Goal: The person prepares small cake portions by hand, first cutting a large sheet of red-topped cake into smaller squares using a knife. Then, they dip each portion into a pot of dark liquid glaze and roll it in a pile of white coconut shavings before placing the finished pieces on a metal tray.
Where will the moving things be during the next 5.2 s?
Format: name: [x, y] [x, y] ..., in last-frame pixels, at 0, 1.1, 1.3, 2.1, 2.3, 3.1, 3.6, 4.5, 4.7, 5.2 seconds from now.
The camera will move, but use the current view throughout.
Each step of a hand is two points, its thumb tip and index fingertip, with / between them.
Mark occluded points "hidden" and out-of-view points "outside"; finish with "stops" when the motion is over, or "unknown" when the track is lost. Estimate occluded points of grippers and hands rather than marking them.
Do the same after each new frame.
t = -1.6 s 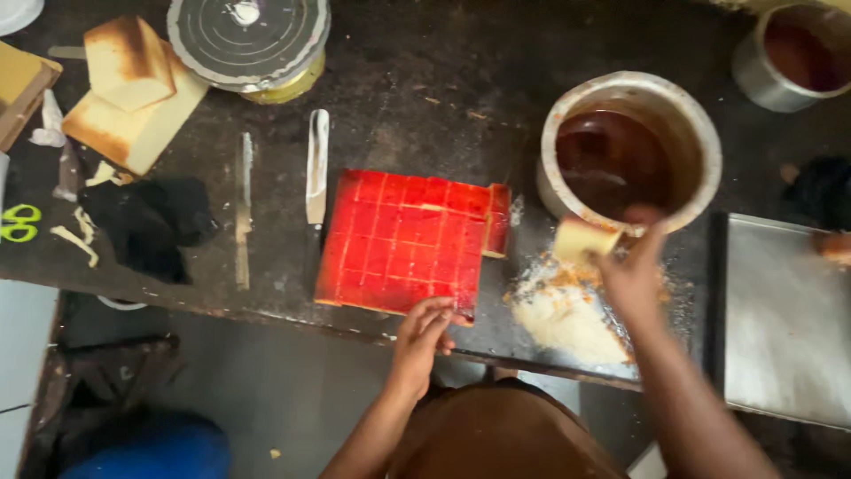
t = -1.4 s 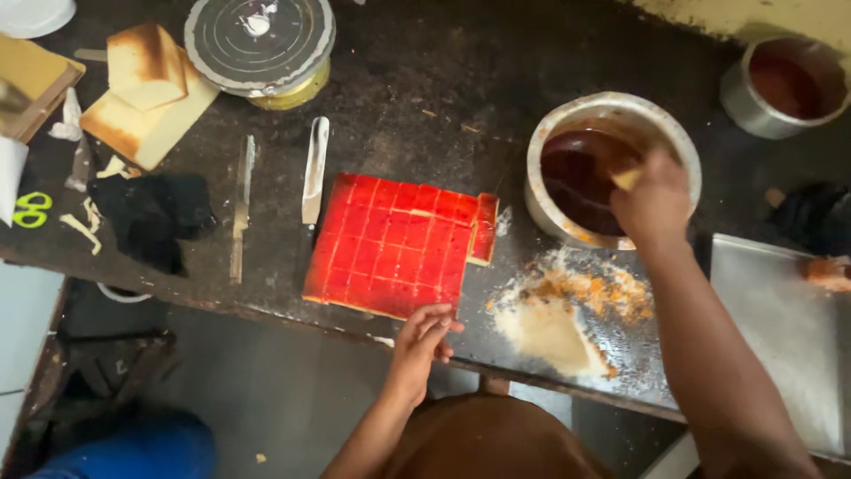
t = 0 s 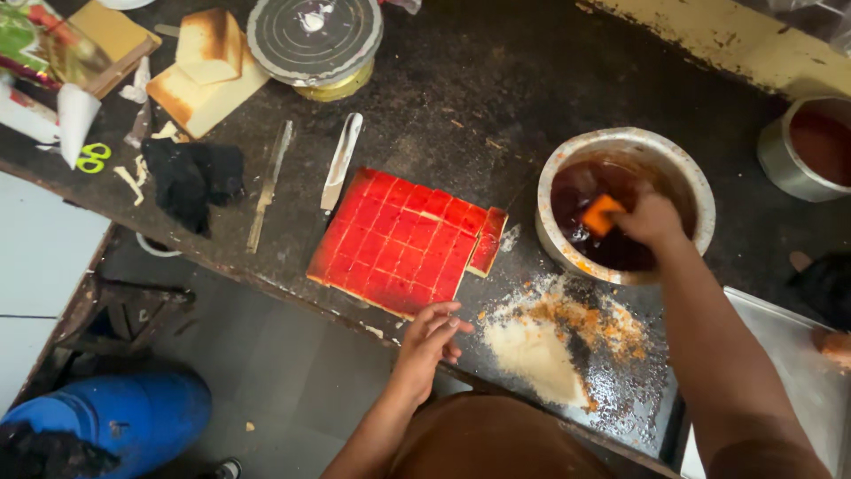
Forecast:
red-topped cake piece: [602, 214] [591, 229] [590, 223] [604, 210] [609, 205] [637, 176] [624, 246] [518, 301] [515, 310] [536, 304]
left hand: [454, 323]/[458, 309] [457, 304]/[462, 292] [454, 303]/[459, 290] [454, 305]/[455, 290] [455, 305]/[456, 291] [462, 315]/[463, 299] [437, 329]/[444, 314] [395, 326]/[408, 319] [405, 322]/[416, 315] [424, 320]/[434, 312]
right hand: [598, 219]/[620, 184] [586, 224]/[617, 190] [594, 236]/[613, 200] [605, 215]/[644, 184] [588, 226]/[609, 190] [646, 173]/[650, 157] [617, 260]/[638, 234] [507, 307]/[536, 287] [504, 320]/[534, 298] [522, 320]/[546, 295]

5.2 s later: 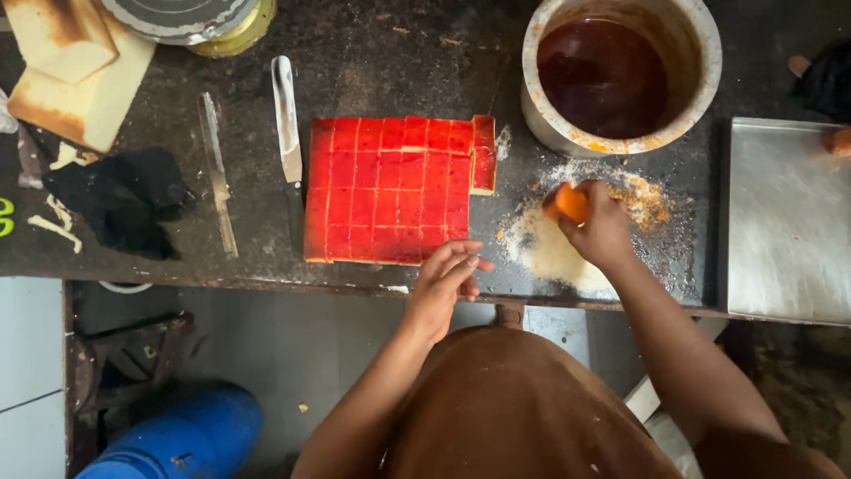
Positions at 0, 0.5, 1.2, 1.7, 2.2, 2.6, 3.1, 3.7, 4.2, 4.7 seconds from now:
red-topped cake piece: [569, 204] [558, 216] [538, 237] [599, 236] [813, 202] [654, 253] [752, 217] outside outside outside
left hand: [473, 260]/[477, 248] [479, 265]/[481, 251] [477, 274]/[484, 259] [480, 278]/[490, 261] [582, 270]/[582, 249] [549, 257]/[541, 236] [546, 257]/[548, 240] [653, 257]/[635, 231] [668, 274]/[652, 251] [732, 256]/[703, 231]
right hand: [559, 225]/[576, 191] [552, 225]/[580, 189] [542, 230]/[567, 204] [597, 233]/[582, 196] [729, 218]/[750, 176] [607, 268]/[612, 226] [705, 234]/[708, 200] [791, 143]/outside [807, 145]/[847, 142] [836, 163]/[845, 161]

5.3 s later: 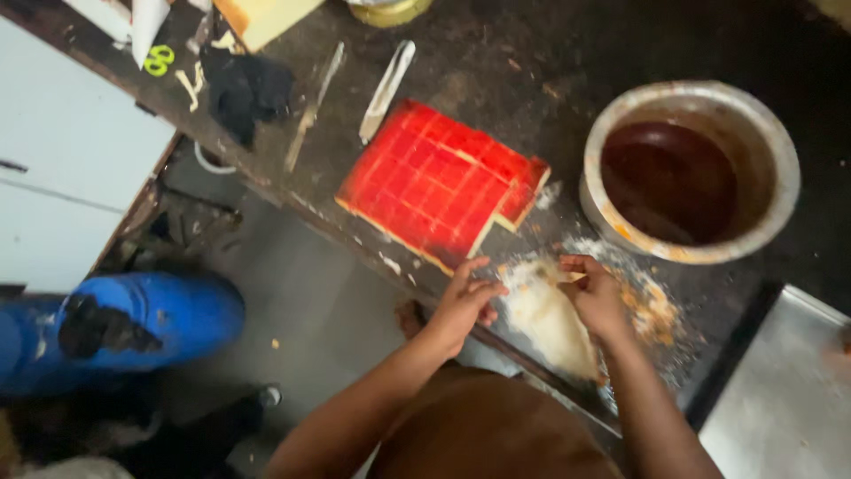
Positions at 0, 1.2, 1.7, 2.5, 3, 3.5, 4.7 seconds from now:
red-topped cake piece: [515, 208] [658, 185] [650, 179] [638, 198] [660, 183] [630, 172] [650, 187]
left hand: [497, 289]/[489, 265] [450, 252]/[450, 228] [465, 251]/[460, 228] [471, 245]/[468, 221] [477, 240]/[473, 217] [477, 238]/[475, 215] [483, 234]/[483, 212]
right hand: [559, 285]/[566, 259] [647, 202]/[692, 161] [642, 200]/[670, 149] [627, 213]/[668, 161] [638, 209]/[679, 165] [630, 201]/[646, 157] [639, 215]/[668, 176]

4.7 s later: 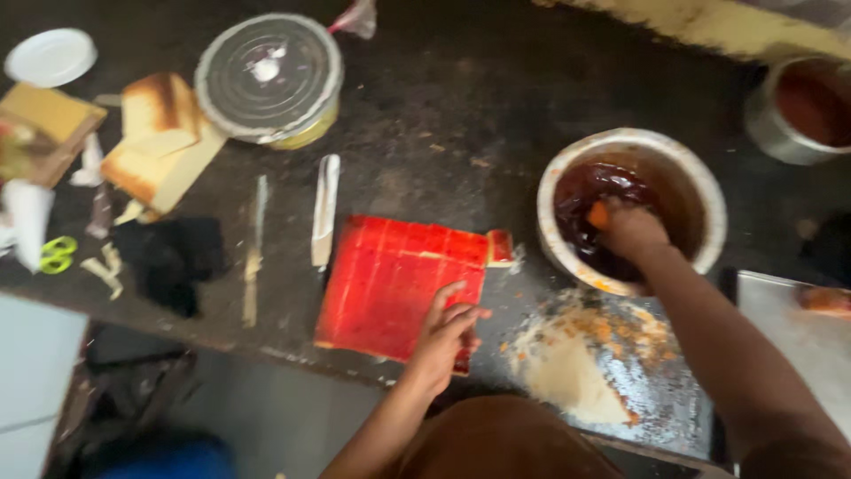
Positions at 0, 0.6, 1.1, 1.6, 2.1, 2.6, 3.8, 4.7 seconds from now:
red-topped cake piece: [600, 214] [661, 197] [611, 219] [629, 372] [552, 330] [551, 327] [603, 355] [761, 296]
left hand: [471, 310]/[463, 285] [462, 318]/[453, 292] [448, 345]/[444, 315] [431, 357]/[439, 332] [412, 362]/[426, 338] [480, 369]/[480, 343] [482, 373]/[490, 349] [599, 390]/[592, 361]
right hand: [597, 237]/[609, 196] [668, 199]/[662, 182] [640, 202]/[642, 190] [633, 373]/[640, 368] [545, 335]/[578, 322] [566, 330]/[591, 303] [615, 351]/[619, 331] [750, 306]/[786, 310]

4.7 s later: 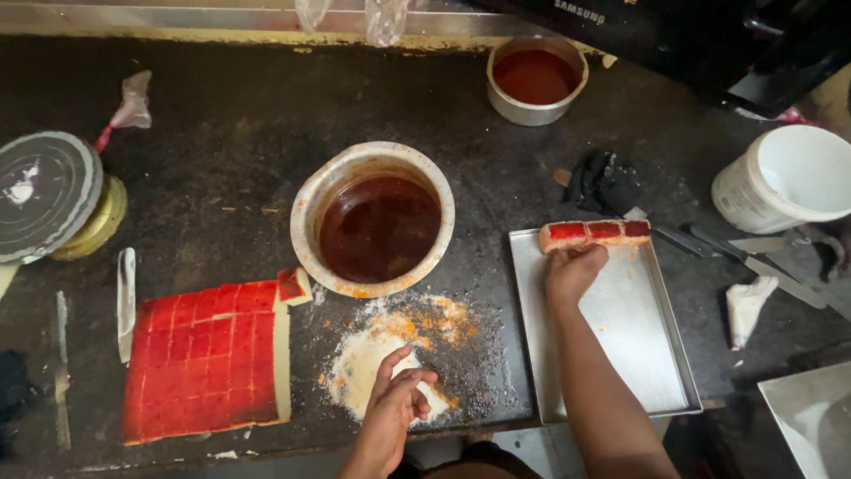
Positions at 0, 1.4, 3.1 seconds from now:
left hand: [411, 375]/[411, 349] [574, 247]/[567, 227] [226, 441]/[187, 426]
right hand: [560, 248]/[584, 243] [657, 268]/[663, 265] unknown

